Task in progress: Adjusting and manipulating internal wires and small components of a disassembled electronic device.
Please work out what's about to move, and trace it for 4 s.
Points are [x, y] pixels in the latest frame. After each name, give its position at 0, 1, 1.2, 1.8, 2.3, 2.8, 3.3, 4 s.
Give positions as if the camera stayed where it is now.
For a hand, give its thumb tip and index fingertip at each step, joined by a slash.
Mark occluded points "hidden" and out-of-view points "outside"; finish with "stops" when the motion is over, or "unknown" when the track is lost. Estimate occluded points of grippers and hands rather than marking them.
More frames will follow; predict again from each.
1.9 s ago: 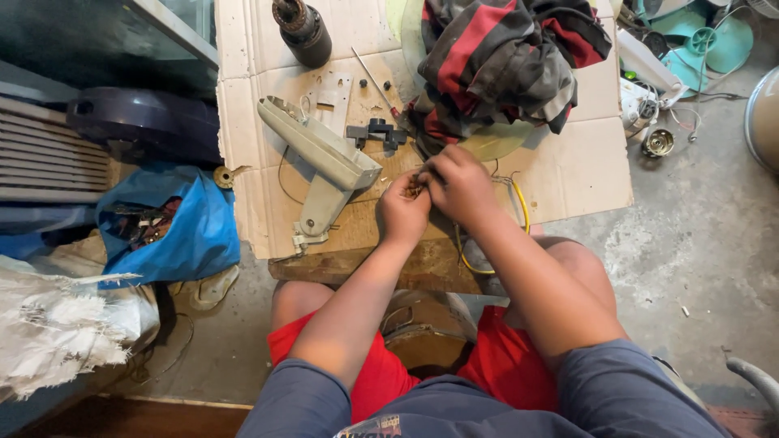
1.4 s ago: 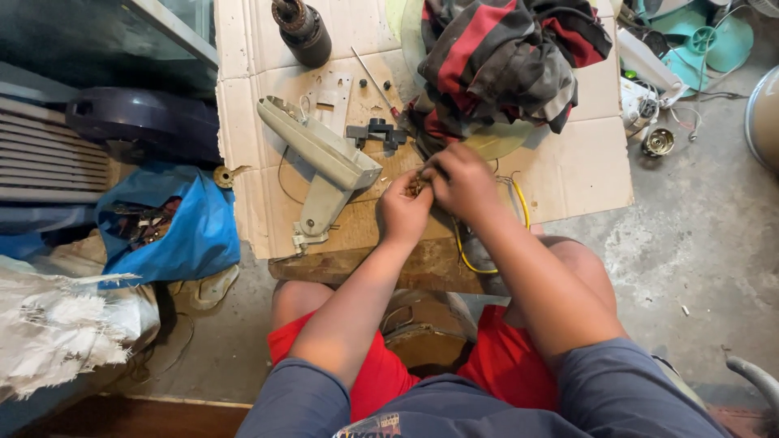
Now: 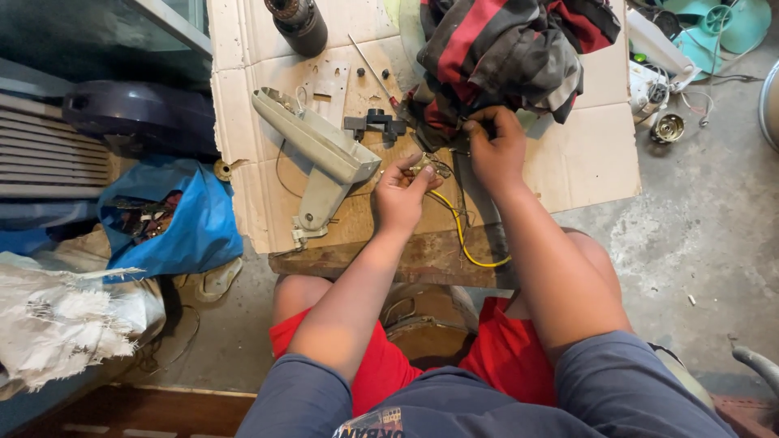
small brass-coloured switch with attached wires: [422, 165] [421, 155] [418, 149] [417, 154] [422, 149] [409, 145] [408, 149] [406, 154]
left hand: [427, 171]/[418, 156] [420, 165]/[409, 145] [423, 167]/[407, 147] [416, 174]/[395, 153] [407, 186]/[376, 158] [497, 312]/[503, 236] [252, 278]/[253, 194] [434, 254]/[444, 204]
right hand: [468, 123]/[473, 122] [461, 137]/[461, 134] [461, 136]/[458, 133] [430, 154]/[430, 155] [436, 150]/[439, 153] [430, 147]/[427, 145] [453, 174]/[459, 169] [429, 157]/[423, 154]

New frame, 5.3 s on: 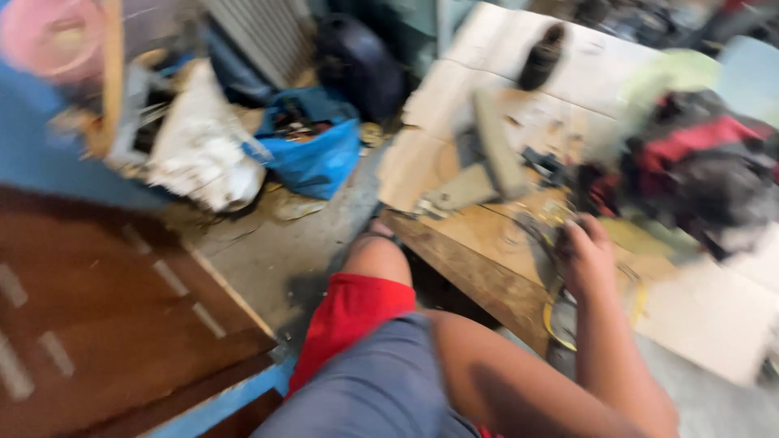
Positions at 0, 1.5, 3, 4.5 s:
small brass-coloured switch with attached wires: [555, 213] [555, 209] [554, 198] [549, 198]
right hand: [563, 219]/[563, 218] [574, 222]/[578, 221] [570, 195]/[578, 195] [565, 195]/[573, 196]

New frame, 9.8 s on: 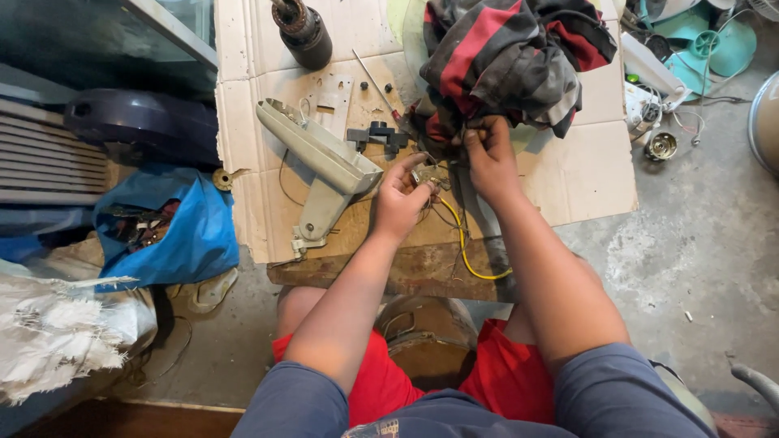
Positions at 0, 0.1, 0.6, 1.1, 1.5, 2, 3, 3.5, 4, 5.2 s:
left hand: [428, 185]/[418, 153] [430, 189]/[421, 150] [430, 183]/[426, 162] [428, 176]/[415, 160] [429, 176]/[422, 164] [426, 175]/[421, 168] [424, 176]/[422, 168] [430, 181]/[424, 180] stops
right hand: [469, 133]/[472, 128] [459, 141]/[462, 131] [445, 159]/[440, 155] [440, 167]/[439, 160] [435, 167]/[438, 164] [444, 158]/[442, 148] [436, 158]/[435, 149] [428, 162]/[431, 156] stops

